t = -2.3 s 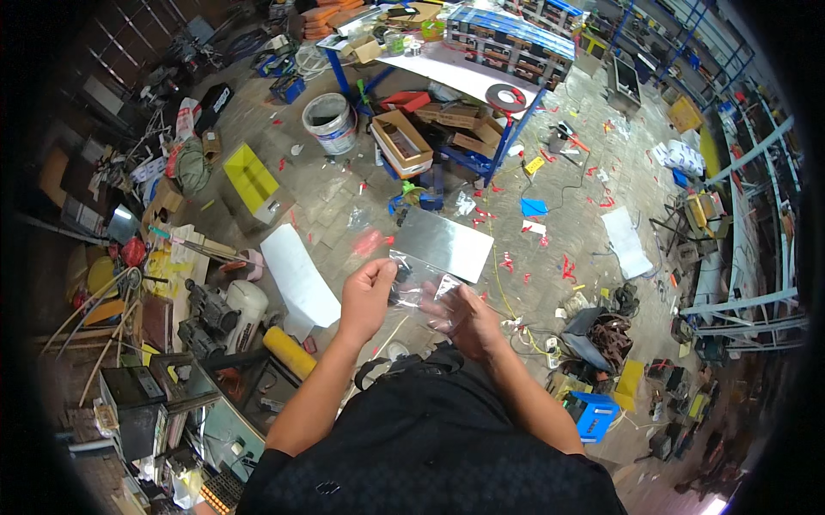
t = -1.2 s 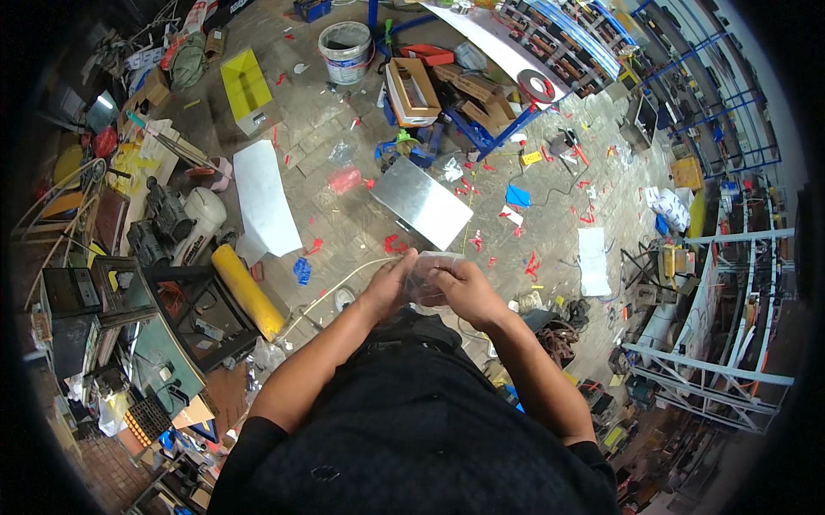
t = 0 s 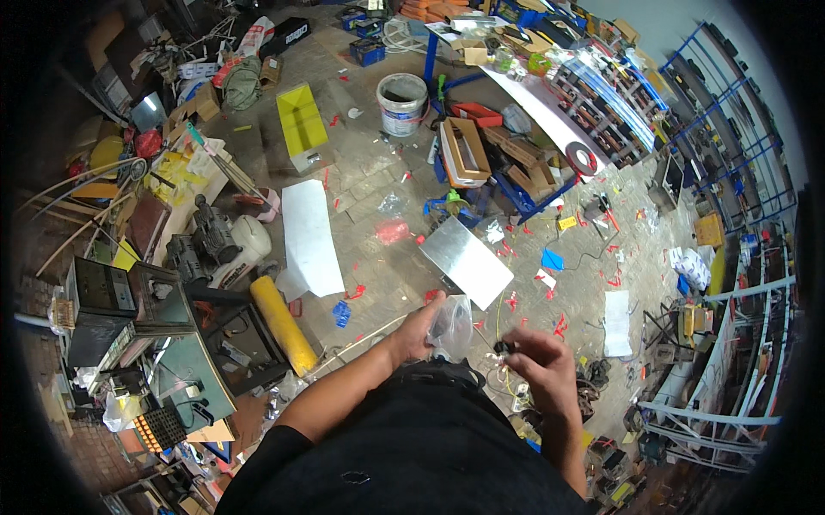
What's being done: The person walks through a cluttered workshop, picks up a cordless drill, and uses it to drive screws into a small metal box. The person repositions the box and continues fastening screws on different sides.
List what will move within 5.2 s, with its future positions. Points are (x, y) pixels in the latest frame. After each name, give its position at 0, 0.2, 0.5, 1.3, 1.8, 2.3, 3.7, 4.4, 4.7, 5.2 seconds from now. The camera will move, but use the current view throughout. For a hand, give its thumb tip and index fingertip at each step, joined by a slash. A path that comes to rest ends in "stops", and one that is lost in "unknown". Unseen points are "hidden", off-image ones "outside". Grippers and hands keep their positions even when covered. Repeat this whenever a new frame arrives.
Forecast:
clear plastic bag: (450, 327) (435, 319) (422, 301) (416, 145) (496, 128) hidden hidden hidden hidden hidden
left hand: (440, 292)/(455, 311) (425, 285)/(438, 304) (401, 265)/(417, 281) (367, 177)/(378, 190) (290, 199)/(291, 205) (308, 150)/(306, 157) (295, 73)/(300, 76) (305, 69)/(309, 74) (301, 81)/(303, 87) (305, 93)/(307, 96)
right hand: (511, 363)/(513, 336) (478, 402)/(471, 384) (476, 341)/(459, 354) (429, 146)/(425, 153) (514, 121)/(511, 127) (545, 106)/(543, 110) (363, 33)/(360, 30) (365, 24)/(367, 24) (362, 26)/(365, 25) (367, 26)/(371, 24)

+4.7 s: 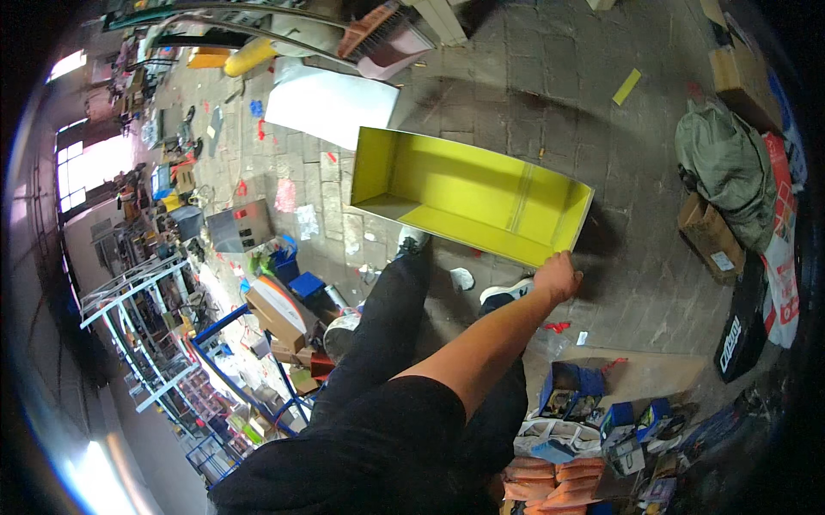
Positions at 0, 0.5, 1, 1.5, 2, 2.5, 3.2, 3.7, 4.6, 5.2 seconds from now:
metal box with yellow lining: (470, 196) (470, 195) (424, 199) (294, 181) (283, 182) (286, 181) (269, 188) (185, 255) (164, 331) hidden
left hand: (579, 272)/(566, 260) (571, 253)/(565, 249) (465, 253)/(457, 248) (254, 224)/(259, 230) (284, 222)/(293, 227) (287, 221)/(292, 224) (276, 198)/(288, 199) (208, 244)/(226, 237) (208, 368)/(218, 357) (192, 367)/(203, 362)
right hand: (494, 463)/(493, 465) (476, 464)/(472, 469) (483, 462)/(483, 470) (497, 435)/(479, 449) (399, 379)/(400, 388) (399, 174)/(397, 178) (431, 191)/(453, 199) (255, 220)/(259, 208) (216, 371)/(213, 357) (196, 367)/(194, 360)

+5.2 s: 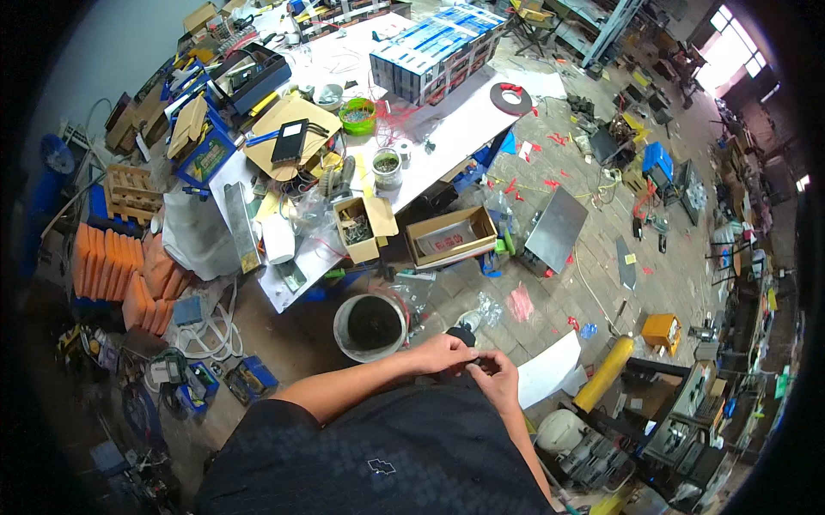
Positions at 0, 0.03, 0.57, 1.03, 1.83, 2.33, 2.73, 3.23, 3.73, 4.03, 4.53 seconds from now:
small black round connector: (480, 360) (484, 355) (520, 275) (435, 190) (424, 167) (424, 166) (424, 166) (424, 166) (424, 166) (424, 166) hidden
left hand: (478, 352)/(468, 362) (483, 344)/(472, 356) (515, 278)/(510, 276) (436, 199)/(428, 194) (432, 185)/(419, 170) (448, 254)/(445, 260) (421, 252)/(417, 268) (427, 267)/(424, 279) (419, 257)/(419, 260) (449, 229)/(449, 231) (537, 247)/(533, 250)
right hand: (472, 363)/(480, 354) (477, 356)/(485, 347) (523, 296)/(524, 282) (562, 315)/(563, 313) (556, 344)/(555, 346) (558, 326)/(558, 328) (560, 323)/(559, 324) (563, 325)/(561, 327) (545, 355)/(541, 356) (517, 389)/(512, 392) (558, 392)/(552, 393)

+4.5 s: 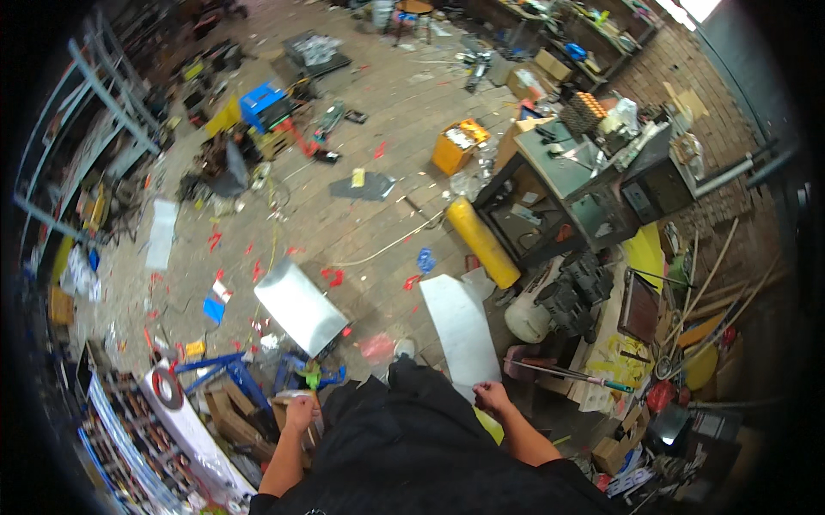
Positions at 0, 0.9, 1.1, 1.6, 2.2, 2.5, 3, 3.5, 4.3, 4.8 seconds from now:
left hand: (311, 400)/(314, 402) (302, 222)/(306, 225) (298, 165)/(300, 170) (289, 172)/(283, 176) (351, 71)/(352, 74) (362, 48)/(363, 49) (380, 34)/(378, 38) (399, 22)/(396, 25) outside outside
right hand: (474, 388)/(473, 392) (466, 276)/(468, 284) (444, 211)/(447, 222) (445, 167)/(450, 177) (451, 118)/(455, 129) (455, 114)/(455, 117) (477, 55)/(479, 61) (477, 49)/(480, 52) (482, 30)/(482, 34) (501, 22)/(499, 26)

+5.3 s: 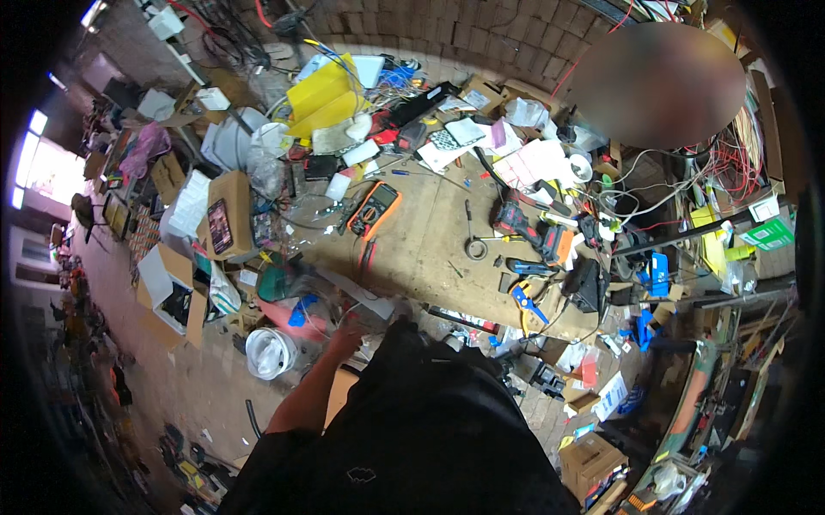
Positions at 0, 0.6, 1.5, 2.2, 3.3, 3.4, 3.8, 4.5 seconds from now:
red and black cordless drill: (531, 230) (531, 230) (521, 230) (547, 265) (533, 337) (535, 337) (538, 344) (533, 343)
left hand: (358, 335)/(359, 338) (344, 316)/(345, 320) (340, 387)/(342, 389) (350, 350)/(351, 353) (357, 360)/(352, 367) (353, 359)/(351, 368) (367, 352)/(365, 361) (362, 355)/(360, 360)
right hand: (501, 414)/(504, 419) (487, 395)/(489, 402) (522, 238)/(526, 221) (536, 284)/(545, 268) (513, 345)/(518, 341) (515, 347)/(519, 342) (518, 353)/(524, 347) (516, 356)/(519, 349)

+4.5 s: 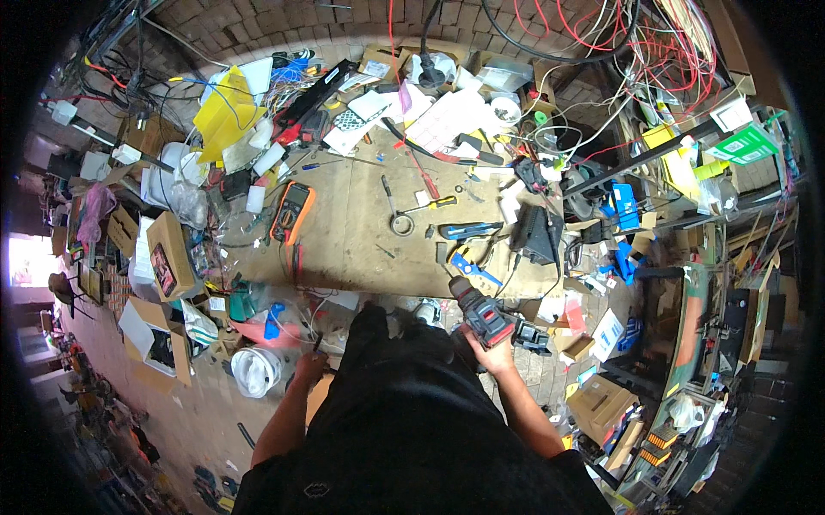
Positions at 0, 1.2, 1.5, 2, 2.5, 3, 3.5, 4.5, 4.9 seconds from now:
red and black cordless drill: (481, 314) (475, 313) (484, 311) (494, 312) (493, 301) (449, 319) (433, 334) (433, 341) (438, 341)
left hand: (326, 356)/(327, 360) (325, 353)/(327, 357) (326, 355)/(327, 359) (329, 356)/(331, 362) (350, 340)/(348, 339) (417, 318)/(421, 292) (410, 327)/(405, 313) (409, 329)/(403, 318) (415, 329)/(411, 313)
right hand: (465, 331)/(468, 322) (463, 329)/(468, 320) (465, 328)/(472, 321) (472, 328)/(480, 320) (470, 324)/(476, 317) (439, 338)/(441, 325) (435, 349)/(434, 340) (434, 349)/(430, 331) (438, 347)/(435, 332)

